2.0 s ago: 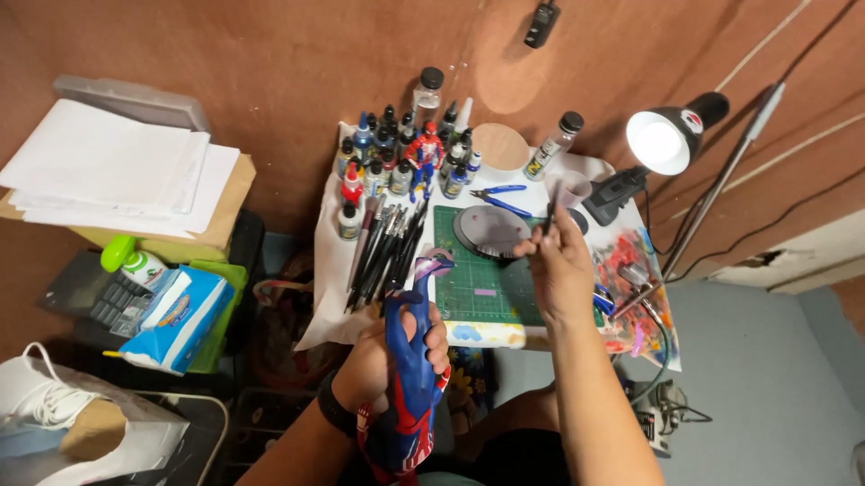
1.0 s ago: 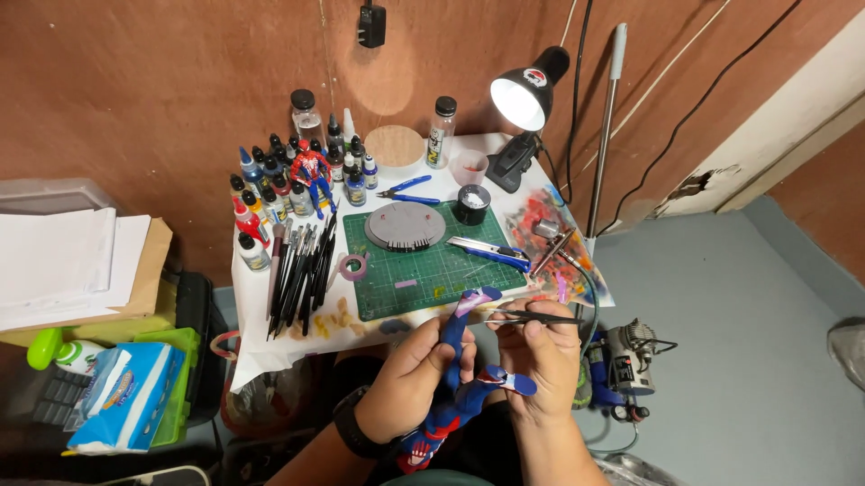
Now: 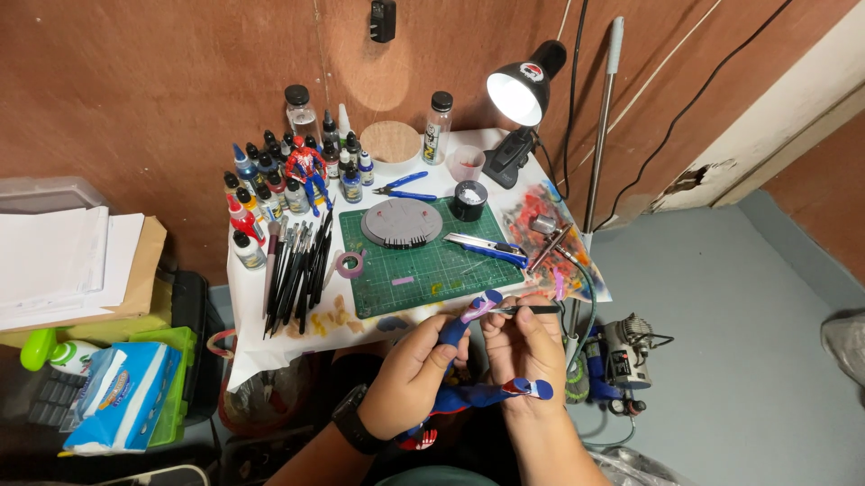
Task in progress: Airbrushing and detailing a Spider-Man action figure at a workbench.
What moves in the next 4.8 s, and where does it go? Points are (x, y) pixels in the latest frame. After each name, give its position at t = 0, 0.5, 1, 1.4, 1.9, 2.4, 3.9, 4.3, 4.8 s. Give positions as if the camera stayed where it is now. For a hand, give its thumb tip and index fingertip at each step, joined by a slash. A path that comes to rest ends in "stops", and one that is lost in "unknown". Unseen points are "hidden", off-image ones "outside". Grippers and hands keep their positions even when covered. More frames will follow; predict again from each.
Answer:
large Spider-Man figure: (446, 400) (436, 396) (444, 393) (447, 391) (429, 385) (420, 385) (418, 399) (417, 403) (443, 409)
black tweezers: (527, 311) (559, 314) (543, 314) (545, 327) (547, 323) (547, 291) (574, 256) (625, 298) (651, 332)
pink masking tape strip: (476, 311) (465, 302) (489, 315) (491, 316) (502, 323) (511, 320) (561, 279) stops
pink masking tape strip: hidden hidden hidden hidden hidden hidden (470, 348) (509, 394) (472, 305)
left hand: (451, 343)/(467, 347) (443, 336)/(459, 341) (451, 346)/(464, 330) (454, 345)/(464, 325) (466, 350)/(467, 337) (469, 372)/(470, 358) (434, 380)/(440, 353) (446, 409)/(464, 393) (448, 349)/(470, 352)
right hand: (522, 311)/(522, 305) (558, 318)/(559, 309) (507, 313)/(511, 327) (507, 331)/(510, 340) (514, 326)/(513, 336) (523, 298)/(526, 311) (586, 272)/(587, 274) (616, 291)/(605, 296) (686, 329)/(637, 313)

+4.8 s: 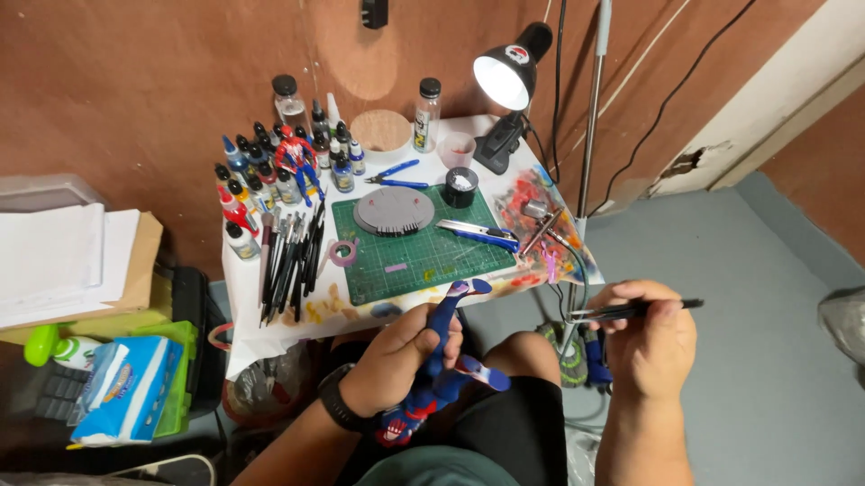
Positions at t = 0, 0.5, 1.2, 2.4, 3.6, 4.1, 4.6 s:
large Spider-Man figure: (432, 389) (440, 406) (433, 409) (430, 402) (432, 397) (408, 373) (395, 369)
black tweezers: (635, 309) (564, 299) (546, 304) (538, 329) (532, 334) (531, 348) (574, 284)
pink masking tape strip: (459, 288) (491, 322) (489, 331) (492, 326) (496, 326) (493, 331) (539, 276)
left hand: (435, 330)/(459, 334) (457, 353)/(480, 357) (456, 357)/(478, 361) (448, 354)/(455, 364) (454, 354)/(459, 350) (458, 356)/(454, 341) (445, 358)/(443, 335)
right hand: (669, 305)/(621, 291) (585, 290)/(556, 291) (559, 293)/(535, 298) (524, 326)/(505, 319) (515, 336)/(517, 340) (514, 345)/(513, 352) (558, 285)/(560, 293)

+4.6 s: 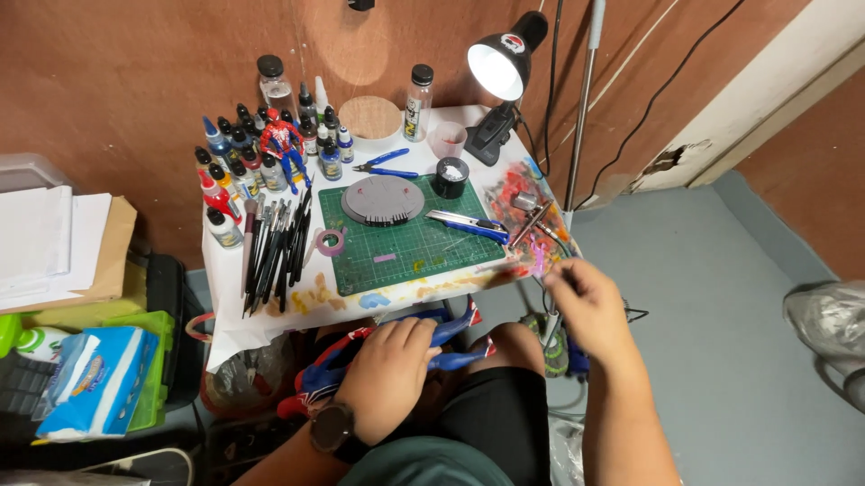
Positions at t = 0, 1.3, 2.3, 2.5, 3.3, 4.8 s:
large Spider-Man figure: (385, 362) (404, 360) (424, 347) (421, 343) (420, 347) (418, 350)
black tweezers: (565, 277) (550, 327) (495, 361) stops
left hand: (437, 350)/(435, 327) (399, 287)/(420, 296) (404, 277)/(427, 271) (403, 278)/(424, 270) (401, 269)/(420, 257) (402, 271)/(420, 268)
right hand: (549, 278)/(551, 286) (534, 320)/(530, 330) (497, 338)/(484, 340) stops

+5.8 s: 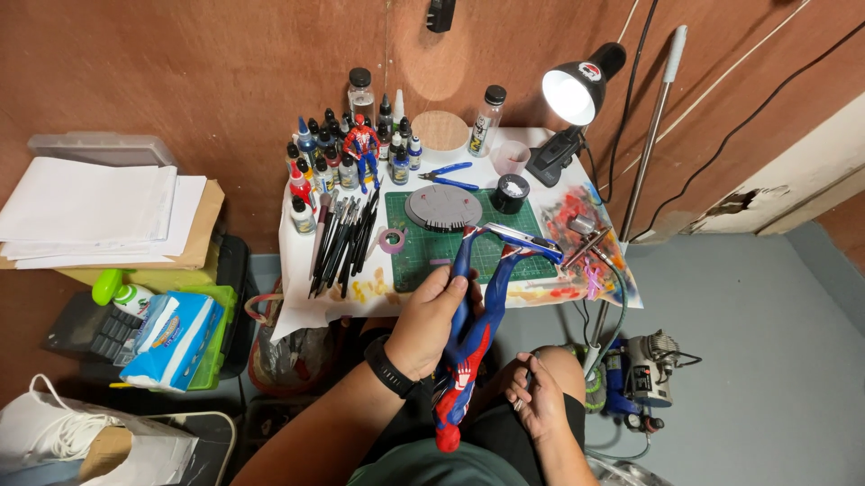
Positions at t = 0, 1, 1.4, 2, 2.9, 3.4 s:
large Spider-Man figure: (470, 352) (465, 344) (461, 350) (427, 344) (326, 365) (335, 358)
black tweezers: (527, 382) (537, 382) (572, 380) (567, 355) hidden hidden
left hand: (462, 279)/(477, 280) (449, 278)/(466, 264) (435, 280)/(454, 277) (390, 268)/(405, 264) (272, 302)/(289, 294) (289, 296)/(311, 286)
right hand: (532, 357)/(520, 357) (540, 359)/(528, 362) (558, 370)/(549, 386) (567, 362)/(555, 373) (372, 289)/(370, 289) (373, 271)/(361, 268)

